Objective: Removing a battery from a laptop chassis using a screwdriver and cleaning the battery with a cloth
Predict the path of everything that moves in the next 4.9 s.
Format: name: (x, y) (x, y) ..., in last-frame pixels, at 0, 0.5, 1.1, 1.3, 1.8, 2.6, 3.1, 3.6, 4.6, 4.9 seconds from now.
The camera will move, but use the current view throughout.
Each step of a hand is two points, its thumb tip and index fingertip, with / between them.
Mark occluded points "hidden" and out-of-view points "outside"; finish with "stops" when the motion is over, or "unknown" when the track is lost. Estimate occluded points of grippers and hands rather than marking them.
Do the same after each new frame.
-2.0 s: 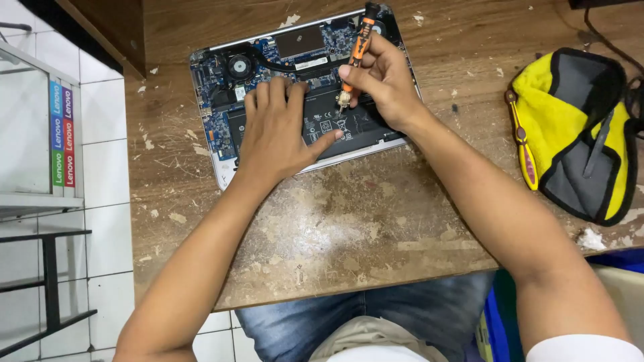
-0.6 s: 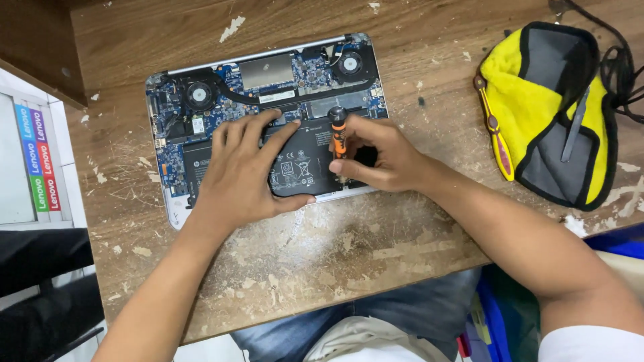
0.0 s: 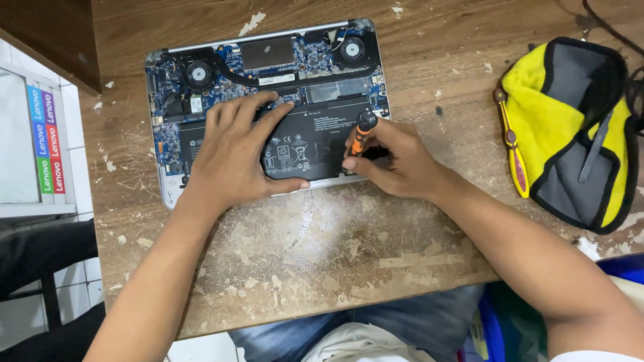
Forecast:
orange and black screwdriver: (359, 141) (355, 149) (341, 155) (345, 156) (351, 143) (357, 152) (353, 163) (351, 157) (351, 157) (348, 161)
left hand: (302, 186)/(291, 106) (304, 185)/(289, 104) (303, 165)/(291, 109) (329, 178)/(330, 131) (365, 159)/(356, 142) (353, 159)/(358, 142) (351, 164)/(354, 148) (356, 165)/(355, 148) (350, 163)/(350, 151) (366, 176)/(348, 154)
right hand: (344, 159)/(346, 146) (341, 164)/(346, 154) (349, 172)/(340, 167) (352, 172)/(328, 168) (343, 173)/(347, 164) (359, 167)/(336, 160) (355, 171)/(361, 181) (354, 173)/(359, 176) (351, 173)/(338, 164) (349, 173)/(341, 166)

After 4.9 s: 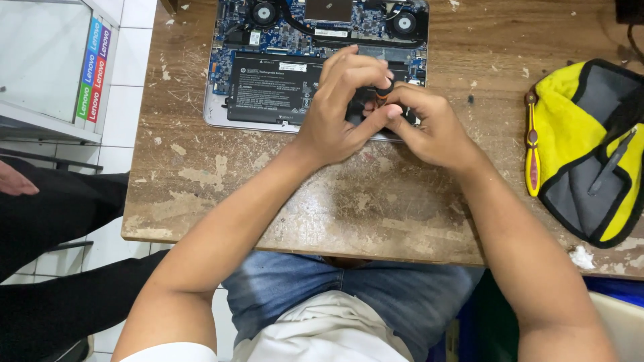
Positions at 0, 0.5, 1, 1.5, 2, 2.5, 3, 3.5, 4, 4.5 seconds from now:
left hand: (396, 108)/(386, 85) (391, 103)/(385, 90) (390, 100)/(381, 85) (371, 100)/(381, 82) (377, 98)/(381, 81) (385, 94)/(387, 75) (383, 92)/(382, 76) (390, 94)/(393, 78) (389, 95)/(387, 82) (392, 95)/(399, 80)
right hand: (378, 113)/(372, 110) (379, 115)/(365, 106) (380, 113)/(362, 111) (380, 115)/(371, 116) (380, 115)/(366, 98) (375, 119)/(358, 101) (373, 119)/(367, 103) (378, 120)/(375, 113) (377, 121)/(369, 115) (384, 116)/(384, 122)

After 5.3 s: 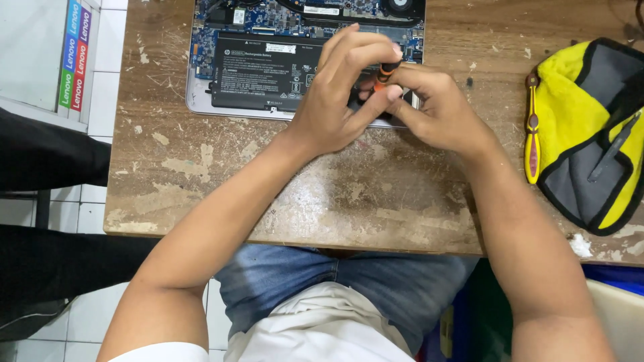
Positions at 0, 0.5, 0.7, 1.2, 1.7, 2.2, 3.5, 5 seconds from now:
orange and black screwdriver: (382, 80) (382, 77) (380, 79) (377, 81) (417, 48) (428, 42) (412, 65) (402, 119)
left hand: (396, 88)/(396, 57) (382, 80)/(389, 61) (397, 86)/(384, 65) (399, 89)/(380, 65) (356, 61)/(369, 63) (387, 99)/(379, 96) (354, 121)/(350, 47) (336, 121)/(355, 38)
right hand: (382, 95)/(366, 90) (375, 100)/(359, 89) (365, 112)/(363, 83) (373, 104)/(382, 99) (398, 59)/(401, 46) (420, 41)/(422, 36) (396, 94)/(402, 84) (402, 96)/(411, 103)

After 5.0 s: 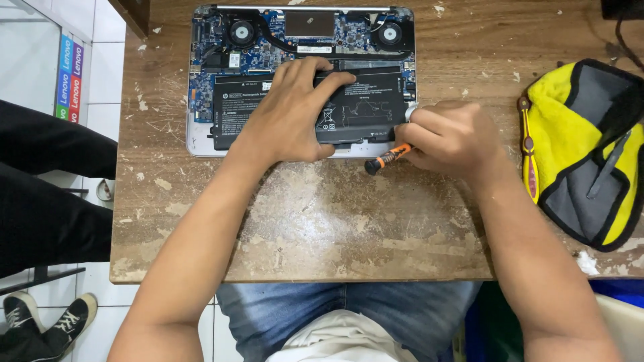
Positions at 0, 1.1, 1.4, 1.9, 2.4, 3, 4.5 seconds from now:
orange and black screwdriver: (401, 151) hidden hidden (361, 95) (424, 115) (445, 109) (448, 99)
black laptop battery: (310, 110) (310, 124) (310, 137) (310, 149) (320, 148) (328, 146) (322, 152)
open silver laptop chassis: (302, 81) (302, 81) (308, 36) (307, 27) (315, 15) stops
left hand: (335, 154)/(349, 76) (338, 180)/(353, 96) (335, 189)/(354, 110) (328, 200)/(351, 121) (338, 205)/(361, 123) (356, 191)/(370, 137) (384, 146)/(359, 89)
right hand: (400, 129)/(408, 136) (352, 150)/(360, 103) (362, 109)/(348, 81) (353, 100)/(354, 74) (428, 127)/(436, 123) (445, 118)/(457, 107) (392, 137)/(406, 123)

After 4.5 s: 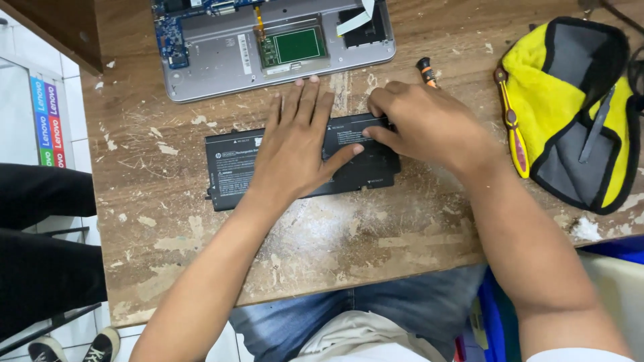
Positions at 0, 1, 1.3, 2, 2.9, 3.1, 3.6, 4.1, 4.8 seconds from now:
black laptop battery: (303, 161) (303, 161) (303, 161) (303, 161) (306, 162) (304, 163) (300, 167) (303, 191) (303, 191)
yellow and maroon toothbrush: (511, 122) (511, 122) (511, 122) (500, 127) (452, 103) (431, 105) (396, 117) (372, 138) (367, 128)
left hand: (364, 147)/(330, 91) (361, 151)/(338, 94) (359, 152)/(340, 96) (358, 154)/(342, 100) (368, 207)/(362, 114) (362, 207)/(356, 107) (319, 212)/(300, 132) (331, 214)/(318, 155) (338, 207)/(320, 159)
right hand: (372, 135)/(384, 118) (371, 136)/(386, 115) (375, 146)/(384, 120) (484, 125)/(481, 118) (419, 113)/(420, 108) (408, 109)/(401, 107) (383, 159)/(384, 121) (357, 137)/(370, 145) (353, 142)/(369, 143)

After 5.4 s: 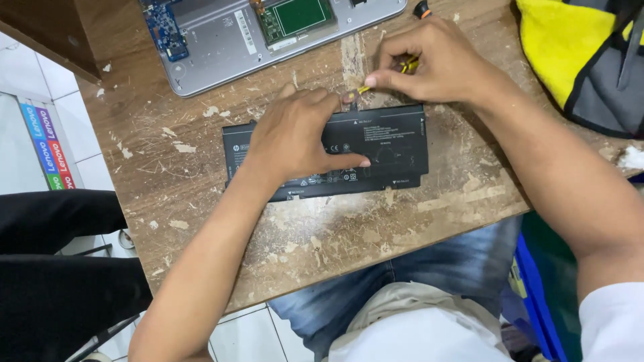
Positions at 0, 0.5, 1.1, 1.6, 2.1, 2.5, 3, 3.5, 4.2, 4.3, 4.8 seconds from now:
yellow and maroon toothbrush: (402, 70) (392, 58) (381, 81) (379, 80) (388, 62) (379, 77) (381, 76) (384, 70) (389, 80) (393, 67) (391, 83)
left hand: (368, 168)/(342, 111) (365, 171)/(339, 116) (366, 174)/(339, 125) (365, 174)/(344, 120) (365, 173)/(341, 115) (365, 174)/(339, 125) (364, 172)/(341, 121) (364, 171)/(343, 113) (365, 172)/(339, 123) (365, 172)/(345, 114) (364, 171)/(336, 122)
right hand: (365, 81)/(382, 83) (355, 83)/(389, 75) (347, 108)/(385, 90) (347, 106)/(381, 92) (353, 86)/(388, 74) (347, 102)/(384, 88) (350, 103)/(383, 87) (351, 90)/(379, 81) (354, 100)/(395, 89) (352, 85)/(389, 73) (356, 100)/(389, 92)

